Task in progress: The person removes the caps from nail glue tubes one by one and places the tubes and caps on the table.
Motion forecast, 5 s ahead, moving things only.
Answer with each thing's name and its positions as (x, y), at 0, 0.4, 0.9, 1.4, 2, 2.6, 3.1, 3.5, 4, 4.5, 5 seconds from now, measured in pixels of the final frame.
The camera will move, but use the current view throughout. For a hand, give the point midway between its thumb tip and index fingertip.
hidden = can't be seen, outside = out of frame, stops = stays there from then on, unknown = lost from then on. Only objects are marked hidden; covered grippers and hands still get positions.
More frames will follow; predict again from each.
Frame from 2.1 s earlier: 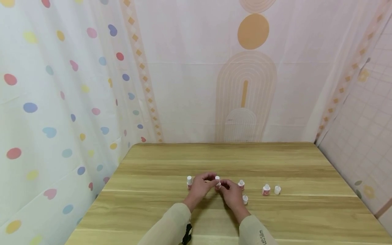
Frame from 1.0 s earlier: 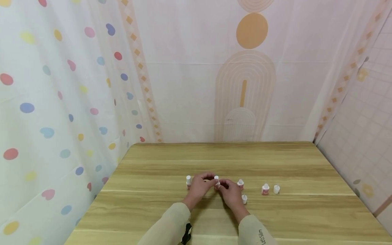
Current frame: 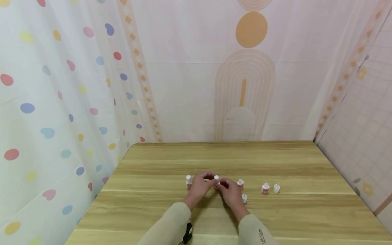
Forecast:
white nail glue brush cap: (216, 178) (216, 178) (216, 178) (216, 178) (215, 175) (214, 173) (212, 172) (210, 173) (209, 172) (209, 168) (210, 169)
left hand: (208, 178) (208, 177) (208, 177) (208, 177) (208, 175) (206, 172) (204, 172) (203, 171) stops

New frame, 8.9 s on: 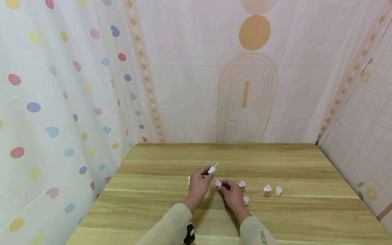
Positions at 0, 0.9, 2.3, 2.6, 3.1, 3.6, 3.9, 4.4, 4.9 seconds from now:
white nail glue brush cap: (211, 170) (212, 170) (213, 170) (213, 170) (213, 170) (215, 170) (215, 171) (214, 174) (213, 180)
left hand: (205, 169) (205, 169) (206, 170) (206, 170) (207, 170) (207, 170) (208, 172) (207, 174) (206, 181)

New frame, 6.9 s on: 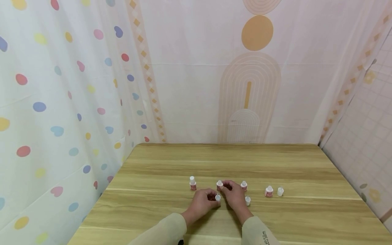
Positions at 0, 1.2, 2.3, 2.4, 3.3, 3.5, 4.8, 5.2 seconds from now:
left hand: (210, 200) (206, 196) (184, 168) (183, 167) (181, 172) (181, 173) (185, 176) (184, 177)
right hand: (211, 185) (212, 182) (198, 169) (195, 170) (184, 183) stops

